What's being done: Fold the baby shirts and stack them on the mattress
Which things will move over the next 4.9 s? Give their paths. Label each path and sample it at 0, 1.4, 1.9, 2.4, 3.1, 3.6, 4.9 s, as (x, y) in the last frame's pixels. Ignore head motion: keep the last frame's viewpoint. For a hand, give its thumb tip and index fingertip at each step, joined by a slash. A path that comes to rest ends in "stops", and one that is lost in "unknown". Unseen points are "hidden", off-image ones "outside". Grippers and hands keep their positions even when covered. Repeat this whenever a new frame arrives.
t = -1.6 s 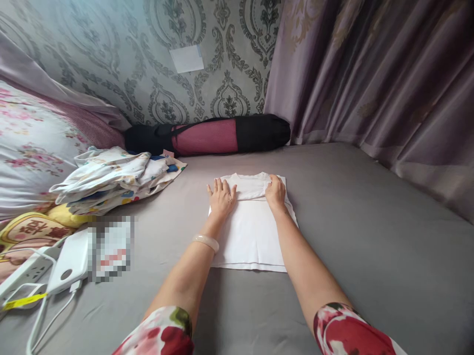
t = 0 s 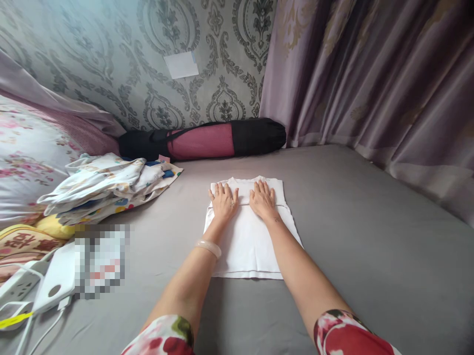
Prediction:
left hand: (236, 190)/(226, 185) (240, 188)/(233, 180) (240, 187)/(234, 181) (234, 222)/(235, 206) (232, 240)/(236, 224) (255, 280)/(253, 271) (199, 268)/(207, 264)
right hand: (253, 191)/(256, 183) (253, 186)/(256, 178) (253, 186)/(255, 178) (258, 218)/(253, 204) (269, 246)/(261, 226) (268, 285)/(258, 268) (328, 262)/(304, 260)

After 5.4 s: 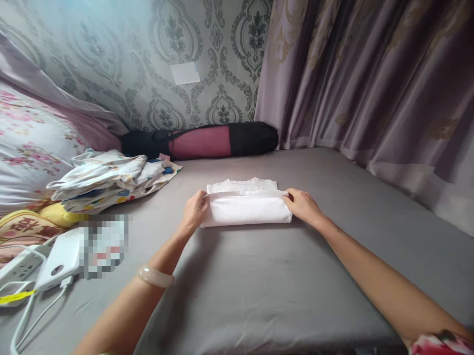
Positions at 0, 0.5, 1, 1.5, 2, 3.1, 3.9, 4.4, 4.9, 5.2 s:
left hand: (206, 199)/(209, 198) (211, 186)/(211, 185) (211, 185)/(210, 186) (211, 186)/(207, 188) (210, 184)/(205, 186) (240, 194)/(240, 187) (239, 196)/(234, 188) (229, 194)/(222, 188) (223, 192)/(217, 185) (223, 193)/(216, 187)
right hand: (285, 197)/(282, 199) (278, 185)/(277, 186) (278, 185)/(277, 185) (278, 185)/(278, 184) (277, 186)/(278, 185) (243, 195)/(240, 186) (245, 195)/(246, 185) (252, 194)/(255, 184) (263, 188)/(268, 180) (264, 189)/(269, 181)

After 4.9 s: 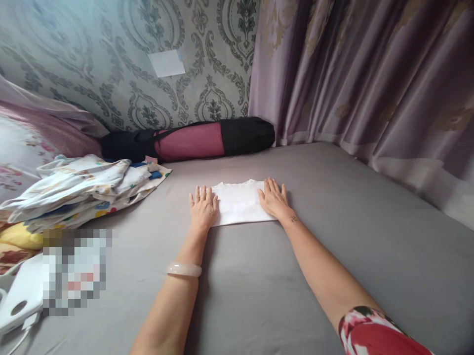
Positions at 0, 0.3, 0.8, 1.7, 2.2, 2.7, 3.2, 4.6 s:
left hand: (216, 197)/(210, 189) (216, 198)/(209, 191) (218, 196)/(211, 189) (234, 197)/(227, 188) (239, 200)/(233, 191) (213, 205)/(211, 199) (196, 205)/(200, 195) (185, 202)/(190, 196)
right hand: (260, 190)/(265, 181) (261, 191)/(266, 182) (258, 189)/(263, 179) (248, 193)/(251, 184) (246, 195)/(248, 186) (228, 197)/(230, 187) (218, 197)/(222, 187) (195, 203)/(198, 191)

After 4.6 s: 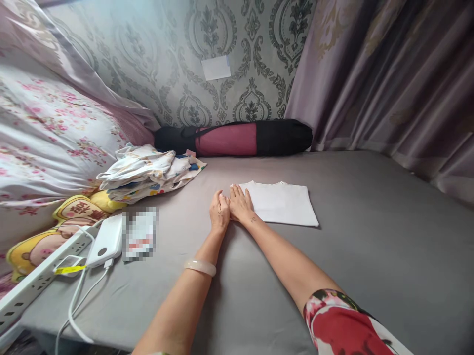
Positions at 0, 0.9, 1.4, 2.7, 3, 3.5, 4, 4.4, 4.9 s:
white baby shirt: (273, 203) (271, 202) (270, 203) (270, 203) (269, 203) (268, 204) (267, 204) (269, 194) (269, 181)
left hand: (221, 195)/(224, 190) (245, 205)/(247, 197) (249, 206)/(248, 197) (248, 193)/(242, 195) (242, 188)/(242, 186) (243, 191)/(243, 185) unknown
right hand: (228, 197)/(230, 187) (249, 196)/(249, 188) (265, 198)/(267, 189) (294, 192)/(293, 193) (298, 189)/(293, 189) (299, 193)/(293, 187) (298, 192)/(293, 186) (306, 178)/(301, 176) (317, 179)/(306, 176)

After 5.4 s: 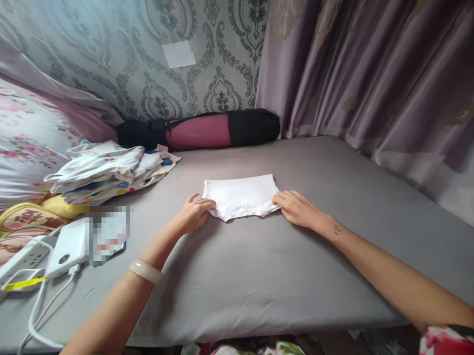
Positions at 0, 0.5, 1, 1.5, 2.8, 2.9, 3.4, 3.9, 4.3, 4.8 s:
left hand: (204, 214)/(217, 212) (236, 194)/(236, 184) (240, 193)/(238, 186) (238, 190)/(237, 183) (220, 193)/(214, 185) (220, 193)/(214, 185) (239, 200)/(229, 189) (234, 199)/(229, 189) (211, 199)/(212, 189) (198, 200)/(201, 190)
right hand: (286, 207)/(274, 208) (246, 193)/(242, 183) (243, 195)/(240, 185) (240, 192)/(236, 183) (262, 188)/(264, 179) (262, 187)/(264, 178) (251, 195)/(252, 184) (243, 194)/(243, 184) (233, 196)/(236, 185) (219, 197)/(222, 186)

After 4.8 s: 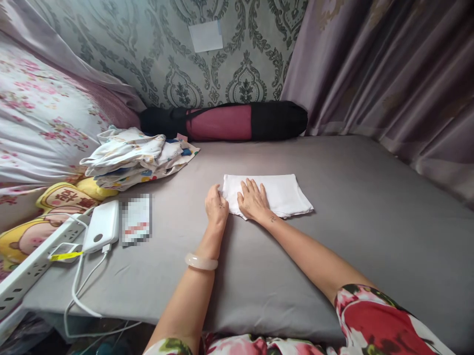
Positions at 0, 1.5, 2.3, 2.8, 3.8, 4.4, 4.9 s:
white baby shirt: (264, 195) (267, 196) (264, 196) (261, 195) (258, 196) (256, 197) (252, 198)
left hand: (219, 195)/(221, 185) (216, 193)/(217, 185) (239, 198)/(240, 191) (254, 203)/(250, 191) (251, 204)/(243, 190) (226, 185)/(221, 188) (226, 185)/(221, 191)
right hand: (239, 194)/(242, 182) (221, 186)/(223, 176) (243, 188)/(244, 178) (261, 190)/(261, 180) (279, 188)/(280, 179) (302, 183)/(301, 191) (294, 187)/(292, 189)

